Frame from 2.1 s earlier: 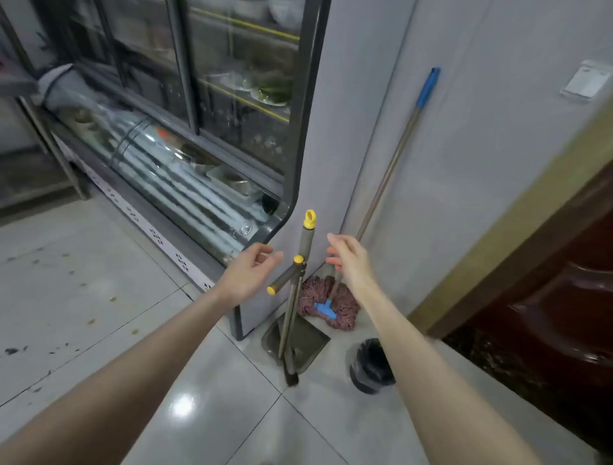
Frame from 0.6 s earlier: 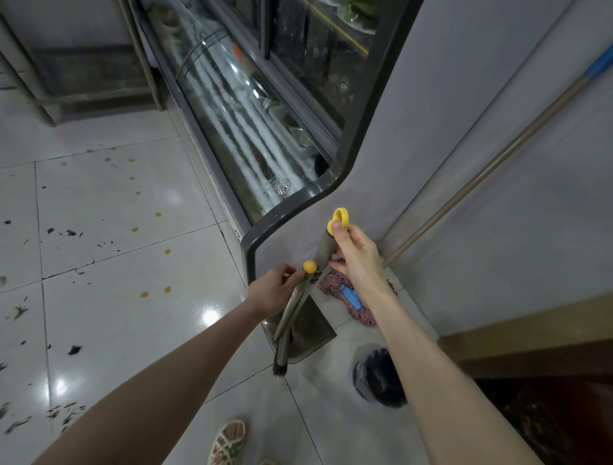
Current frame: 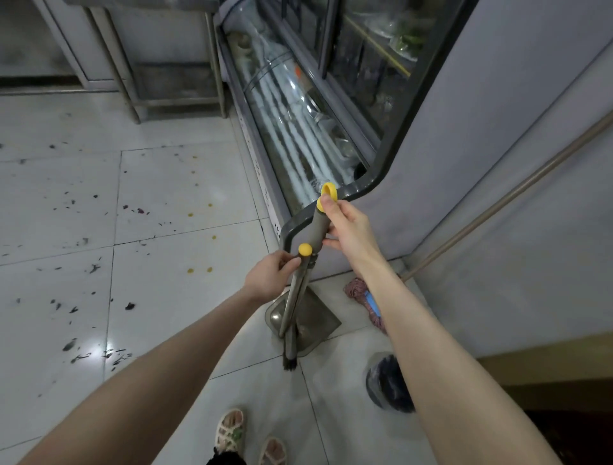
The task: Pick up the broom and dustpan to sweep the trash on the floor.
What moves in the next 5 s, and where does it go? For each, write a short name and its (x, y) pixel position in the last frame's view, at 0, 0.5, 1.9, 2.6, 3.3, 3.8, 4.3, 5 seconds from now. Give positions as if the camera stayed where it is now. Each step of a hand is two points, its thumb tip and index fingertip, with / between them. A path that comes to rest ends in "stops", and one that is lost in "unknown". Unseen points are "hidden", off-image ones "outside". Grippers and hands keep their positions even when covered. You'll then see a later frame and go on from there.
grey broom with yellow handle tip: (308, 264) (222, 284) (70, 350) (119, 351) (97, 378) (95, 416) (130, 409) outside
grey long-handled dustpan: (305, 318) (238, 342) (126, 399) (117, 404) (117, 422) outside outside outside
left hand: (299, 255)/(294, 259) (218, 271)/(217, 279) (90, 352)/(89, 391) (82, 389)/(76, 429) (88, 400)/(91, 436) (39, 420)/outside outside outside
right hand: (320, 197)/(315, 210) (218, 209)/(221, 224) (2, 314)/(62, 322) (115, 273)/(128, 278) (74, 316)/(100, 321) (79, 318)/(86, 340) (118, 355)/(130, 370) outside

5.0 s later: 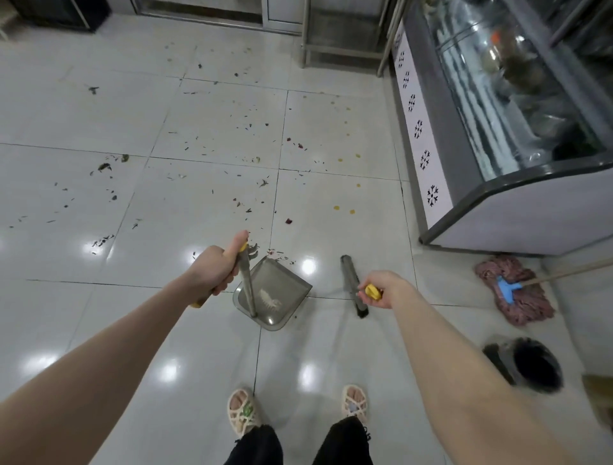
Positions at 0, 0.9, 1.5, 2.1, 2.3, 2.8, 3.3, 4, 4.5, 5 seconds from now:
grey broom with yellow handle tip: (354, 284) (281, 240) (178, 206) (187, 193) (175, 174) (172, 161) (171, 164) (122, 130) (85, 116) outside
grey long-handled dustpan: (269, 292) (181, 226) (72, 173) (81, 141) (82, 134) (79, 121) (78, 120) (16, 89) outside outside
left hand: (247, 228)/(231, 269) (145, 171)/(131, 210) (69, 123)/(45, 155) (66, 99)/(49, 131) (63, 89)/(49, 121) (72, 79)/(55, 110) (55, 76)/(46, 111) (6, 51)/outside outside outside
right hand: (360, 291)/(362, 288) (267, 262)/(269, 254) (187, 219)/(188, 213) (176, 213)/(176, 206) (161, 192)/(163, 186) (186, 169)/(185, 165) (165, 178)/(169, 172) (129, 136)/(132, 132) (95, 116)/(102, 117) (15, 124)/(10, 118)

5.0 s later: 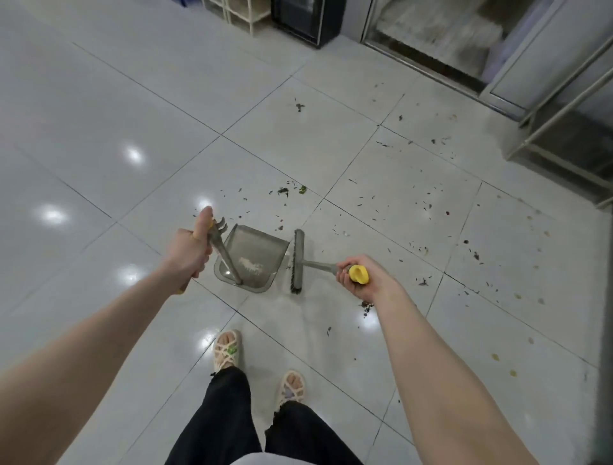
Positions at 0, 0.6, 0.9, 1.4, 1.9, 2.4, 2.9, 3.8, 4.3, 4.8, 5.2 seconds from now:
grey broom with yellow handle tip: (314, 265) (192, 229) (177, 225) (212, 229) (278, 231) (295, 220) (218, 171) (140, 129) (215, 147) (236, 129) (235, 93)
grey long-handled dustpan: (249, 258) (114, 202) (99, 183) (140, 178) (188, 181) (207, 184) (139, 131) (61, 65) (119, 83) (161, 74) (183, 37)
left hand: (211, 206)/(208, 250) (59, 144)/(70, 193) (59, 132)/(64, 179) (94, 131)/(98, 173) (158, 133)/(158, 176) (161, 128)/(162, 167) (77, 72)/(90, 117) (20, 17)/(29, 61) (94, 37)/(94, 74) (135, 17)/(138, 62) outside/(162, 28)
right hand: (339, 268)/(342, 265) (218, 228)/(214, 229) (203, 228)/(203, 232) (242, 245)/(251, 244) (308, 252)/(312, 253) (319, 237)/(324, 236) (233, 193)/(238, 191) (156, 147)/(158, 143) (228, 166)/(229, 163) (248, 146)/(253, 144) (237, 106)/(240, 110)

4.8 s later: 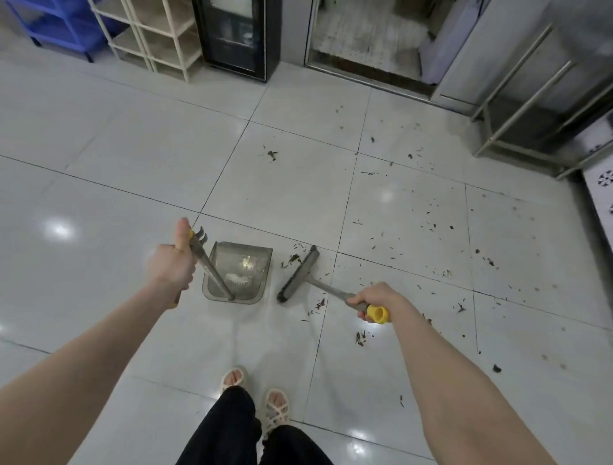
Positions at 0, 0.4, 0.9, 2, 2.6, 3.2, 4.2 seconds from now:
grey broom with yellow handle tip: (323, 286) (289, 228) (297, 210) (321, 241) (301, 281) (397, 311) (308, 173)
grey long-handled dustpan: (235, 272) (232, 199) (246, 154) (270, 196) (246, 220) (322, 266) (251, 144)
left hand: (184, 215)/(192, 262) (198, 148)/(196, 192) (238, 115)/(223, 152) (260, 145)/(245, 182) (243, 174)/(224, 207) (308, 204)/(298, 245) (230, 94)/(223, 132)
right hand: (349, 306)/(358, 305) (300, 246)/(305, 248) (311, 231)/(315, 233) (337, 263)/(344, 267) (327, 304)/(334, 306) (425, 336)/(429, 336) (323, 186)/(328, 183)

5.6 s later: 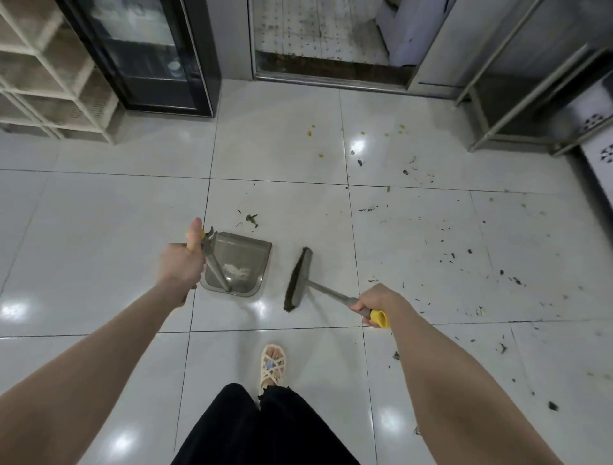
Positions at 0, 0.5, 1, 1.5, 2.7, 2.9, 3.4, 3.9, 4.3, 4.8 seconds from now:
grey broom with yellow handle tip: (326, 290) (375, 285) (282, 194) (212, 149) (310, 170) (292, 152) (235, 105) (244, 96) (293, 119) (297, 105)
grey long-handled dustpan: (234, 264) (282, 238) (217, 161) (147, 99) (230, 128) (222, 115) (178, 64) (187, 35) (238, 43) (249, 42)
left hand: (199, 215)/(201, 262) (246, 175)/(246, 221) (174, 103)/(178, 152) (113, 48)/(119, 101) (200, 76)/(205, 127) (188, 61)/(194, 114) (144, 9)/(151, 60) outside/(168, 39) outside/(221, 40) outside/(232, 33)
right hand: (357, 313)/(362, 310) (396, 301)/(402, 298) (298, 214)/(309, 216) (225, 171)/(232, 168) (327, 185)/(334, 185) (307, 171)/(315, 170) (245, 124)/(249, 120) (256, 113)/(260, 109) (300, 137)/(304, 134) (304, 121)/(310, 122)

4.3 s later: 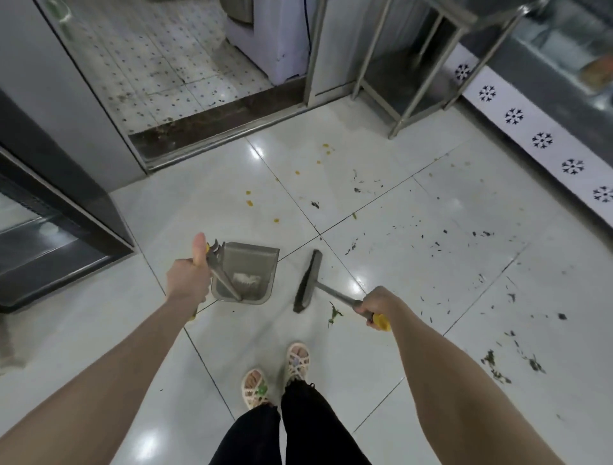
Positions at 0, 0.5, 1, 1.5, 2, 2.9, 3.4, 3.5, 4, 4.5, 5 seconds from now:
grey broom with yellow handle tip: (331, 292) (335, 283) (263, 302) (326, 298) (422, 284) (336, 203) (332, 186) (343, 188) (375, 158) (348, 118) (359, 123)
grey long-handled dustpan: (242, 273) (259, 267) (191, 290) (265, 290) (375, 273) (293, 170) (283, 132) (289, 131) (322, 108) (314, 81) (331, 69)
left hand: (202, 230)/(209, 274) (216, 218)/(222, 262) (140, 242)/(153, 294) (239, 243)/(235, 291) (340, 218)/(336, 260) (280, 115)/(270, 157) (274, 86)/(260, 127) (281, 87)/(268, 125) (308, 49)/(294, 98) (301, 38)/(292, 77) (328, 34)/(313, 71)
right hand: (357, 313)/(363, 311) (361, 303)/(370, 302) (292, 317)/(302, 314) (352, 318)/(359, 318) (439, 306)/(450, 306) (355, 224)/(365, 223) (350, 207)/(356, 203) (363, 208)/(368, 204) (390, 175)/(397, 171) (363, 141)/(370, 133) (372, 143)/(378, 139)

